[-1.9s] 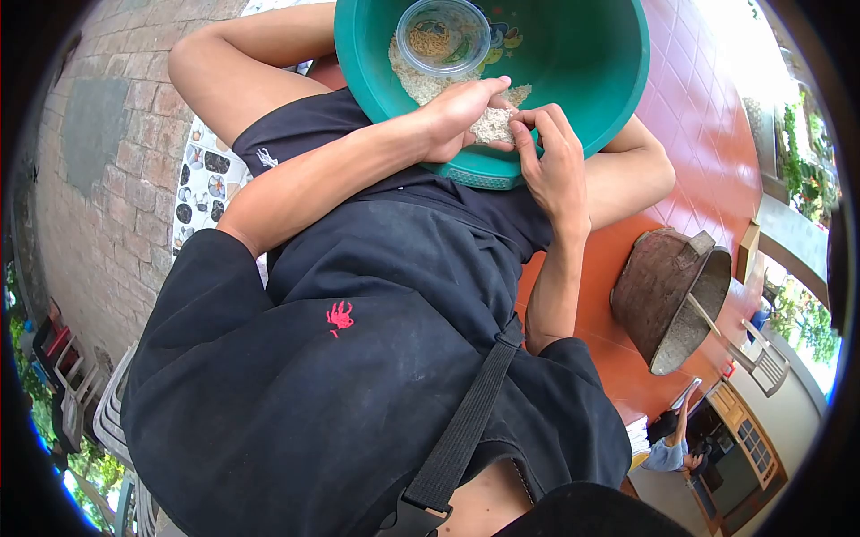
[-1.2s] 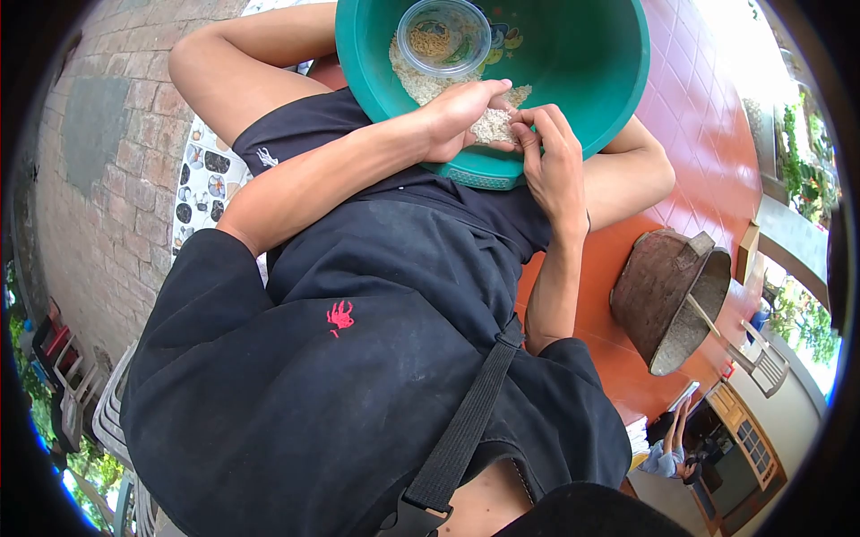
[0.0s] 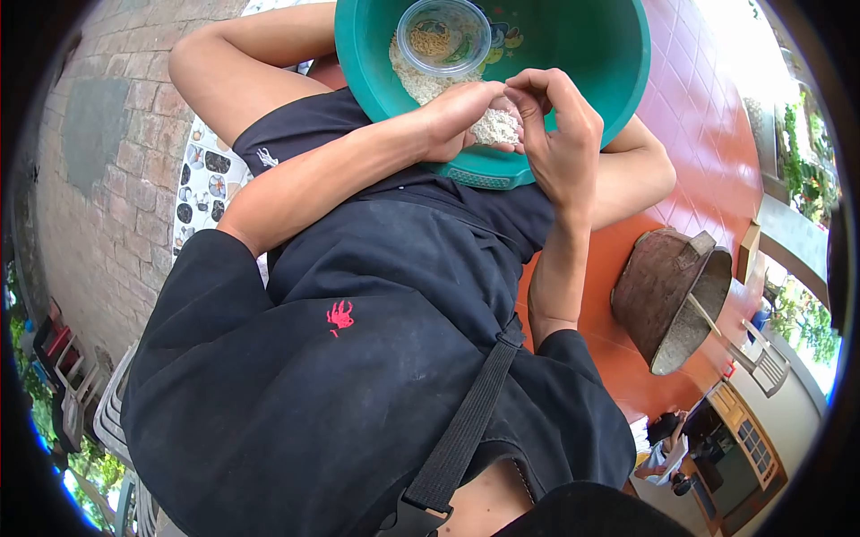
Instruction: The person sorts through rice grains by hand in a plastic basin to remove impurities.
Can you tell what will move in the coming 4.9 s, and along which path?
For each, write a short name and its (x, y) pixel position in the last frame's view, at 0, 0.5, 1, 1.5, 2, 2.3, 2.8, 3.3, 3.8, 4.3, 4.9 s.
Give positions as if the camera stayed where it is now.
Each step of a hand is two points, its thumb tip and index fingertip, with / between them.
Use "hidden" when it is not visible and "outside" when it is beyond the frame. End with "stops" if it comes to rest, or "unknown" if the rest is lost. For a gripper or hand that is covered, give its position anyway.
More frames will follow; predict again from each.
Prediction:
left hand: (506, 89)/(520, 108) (505, 83)/(524, 101) (508, 81)/(521, 101) (510, 84)/(522, 101) (503, 76)/(511, 107) (504, 76)/(509, 102) (507, 79)/(503, 94) (513, 81)/(518, 104) (506, 81)/(513, 106) (504, 80)/(519, 102) (502, 80)/(524, 116)
right hand: (514, 89)/(519, 80) (506, 109)/(511, 99) (503, 123)/(505, 112) (520, 89)/(524, 79) (506, 127)/(510, 117) (504, 136)/(508, 124) (499, 139)/(505, 127) (513, 125)/(518, 119) (503, 139)/(504, 127) (514, 92)/(516, 86) (529, 139)/(529, 129)

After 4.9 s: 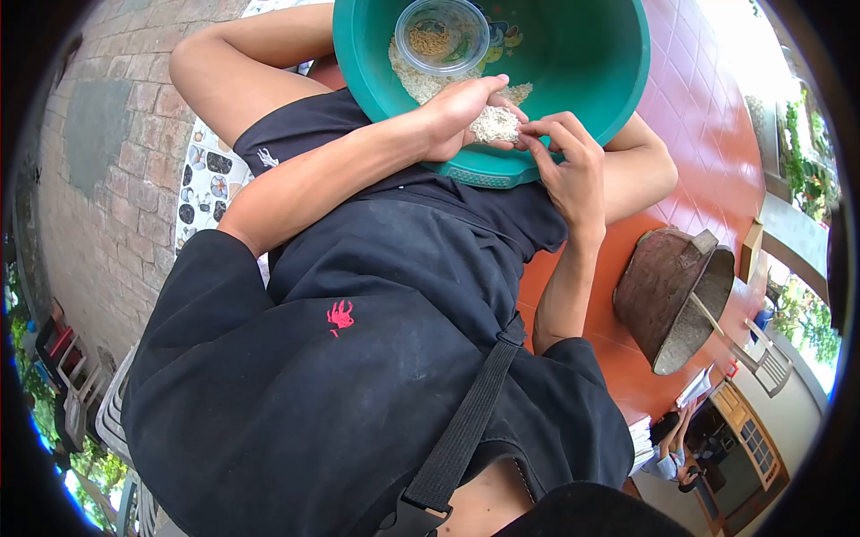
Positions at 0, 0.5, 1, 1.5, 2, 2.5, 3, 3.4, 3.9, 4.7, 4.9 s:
left hand: (501, 79)/(523, 115) (500, 81)/(522, 114) (503, 82)/(521, 115) (505, 83)/(514, 106) (503, 78)/(516, 95) (507, 77)/(518, 101) (500, 76)/(515, 101) (494, 71)/(520, 99) (494, 72)/(514, 94) stops
right hand: (529, 138)/(528, 127) (521, 143)/(524, 136) (519, 146)/(521, 135) (516, 143)/(519, 134) (509, 73)/(509, 51) (511, 114)/(516, 106) (511, 62)/(519, 48) (505, 106)/(517, 90) (513, 99)/(509, 89) (496, 117)/(494, 110) (502, 111)/(501, 105)

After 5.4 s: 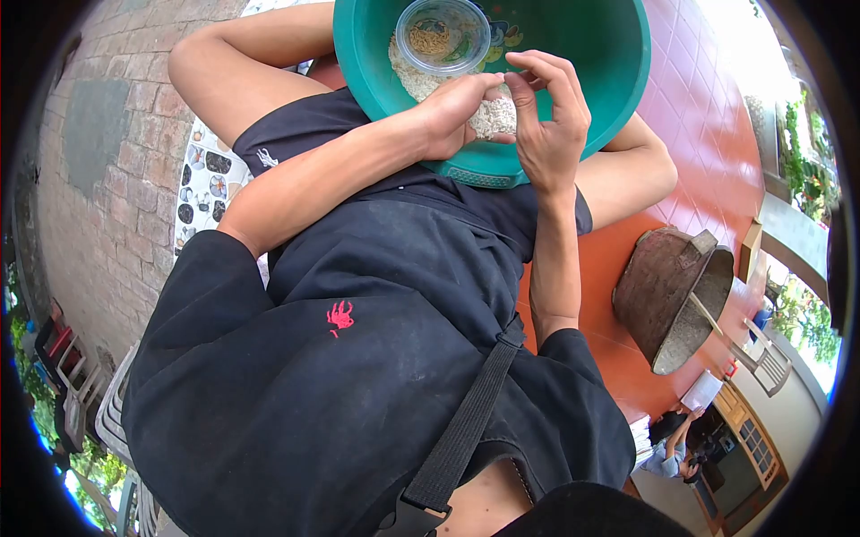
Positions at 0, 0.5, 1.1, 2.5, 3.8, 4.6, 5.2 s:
left hand: (500, 78)/(518, 88) (499, 75)/(502, 95) (502, 78)/(509, 100) (497, 74)/(513, 100) (498, 77)/(504, 95) stops
right hand: (505, 75)/(507, 60) (503, 130)/(502, 119) (500, 127)/(501, 117) (500, 142)/(500, 130) (497, 133)/(501, 123) (490, 125)/(492, 111) (487, 132)/(490, 122)

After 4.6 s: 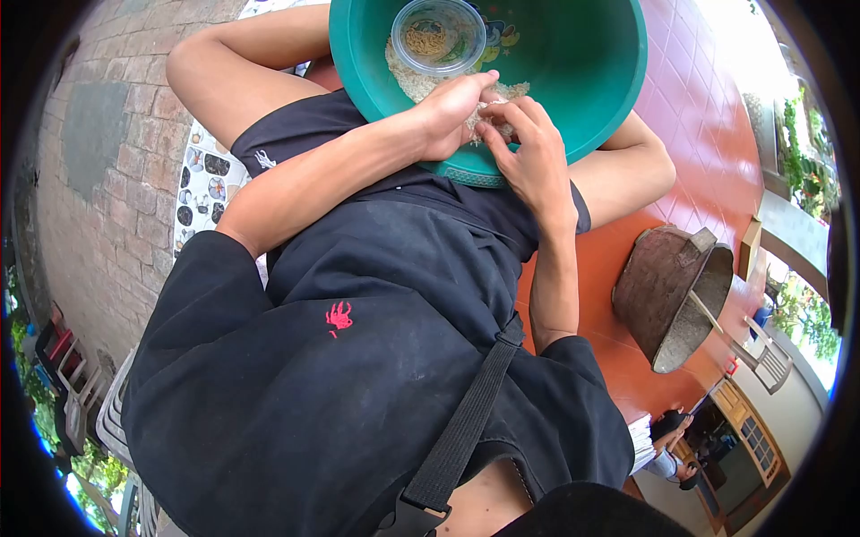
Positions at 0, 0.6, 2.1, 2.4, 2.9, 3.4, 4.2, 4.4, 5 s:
handful of white rice: (477, 124) (478, 121) (485, 120) (489, 122) (489, 117) (485, 120) (486, 117) (497, 117) (495, 125)
left hand: (494, 75)/(505, 97) (495, 77)/(499, 98) (492, 72)/(510, 98) (493, 72)/(512, 98) (496, 71)/(515, 98) (490, 70)/(508, 98) (496, 76)/(510, 87) (490, 64)/(513, 94) (496, 69)/(521, 110)
right hand: (487, 125)/(489, 110) (484, 131)/(487, 122) (504, 111)/(507, 92) (495, 111)/(507, 94) (492, 120)/(508, 103) (502, 118)/(504, 111) (493, 70)/(505, 52) (489, 100)/(507, 88) (512, 104)/(514, 86)

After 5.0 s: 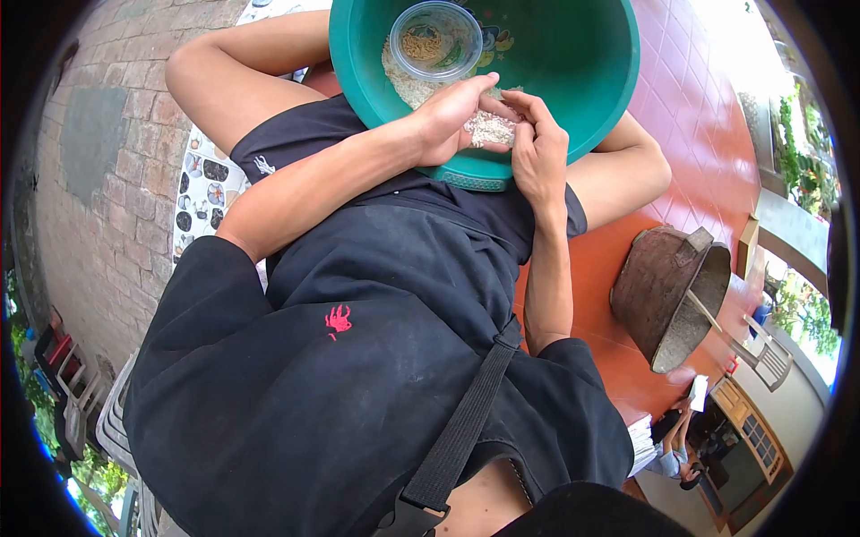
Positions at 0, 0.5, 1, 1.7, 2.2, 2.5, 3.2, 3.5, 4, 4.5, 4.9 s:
small clear plastic cup: (435, 42) (435, 42) (435, 42) (435, 42) (435, 42) (435, 42) (435, 42) (435, 42) (435, 42) outside (518, 1)
handful of white rice: (490, 129) (489, 124) (496, 123) (487, 123) (493, 124) (484, 121) (479, 107) stops
left hand: (491, 73)/(516, 114) (489, 73)/(513, 107) (494, 73)/(515, 107) (495, 73)/(515, 109) (486, 67)/(512, 103) (486, 66)/(512, 103) (513, 147)/(493, 143) (459, 120)/(457, 101) (460, 135)/(447, 129) (435, 67)/(430, 59) (435, 76)/(453, 70)
right hand: (507, 108)/(509, 91) (504, 113)/(501, 93) (484, 111)/(492, 96) (496, 114)/(496, 92) (488, 122)/(485, 111) (497, 108)/(501, 105) (529, 81)/(520, 62) (505, 107)/(495, 87) (453, 85)/(480, 0) (508, 25)/outside (491, 25)/outside

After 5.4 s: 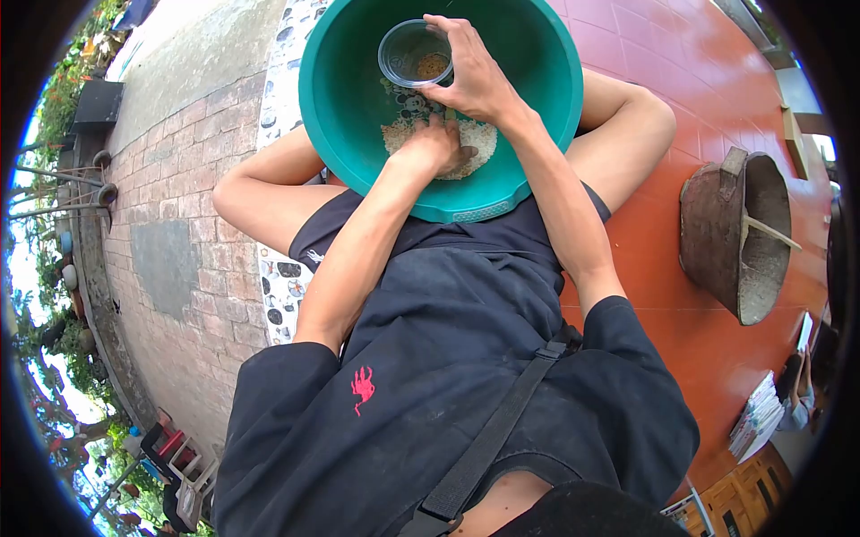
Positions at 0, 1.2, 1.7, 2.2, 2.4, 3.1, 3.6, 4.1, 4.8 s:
small clear plastic cup: (417, 55) (399, 73) (396, 117) stops
handful of white rice: (457, 148) (436, 146) (434, 155) (441, 166) (448, 161) (454, 162) (457, 162) (459, 161) (456, 170)
left hand: (465, 146)/(448, 125) (425, 111)/(460, 111) (438, 124)/(455, 115) (437, 127)/(465, 125) (448, 129)/(469, 123) (454, 129)/(471, 125) (458, 128)/(481, 130) (457, 129)/(484, 133) (456, 126)/(480, 127)
right hand: (419, 83)/(428, 18) (406, 104)/(410, 26) (420, 123)/(396, 64) (456, 148)/(455, 139) (450, 159)/(448, 143) (453, 160)/(453, 146) (463, 142)/(461, 137) (475, 124)/(470, 112) (462, 155)/(463, 141)

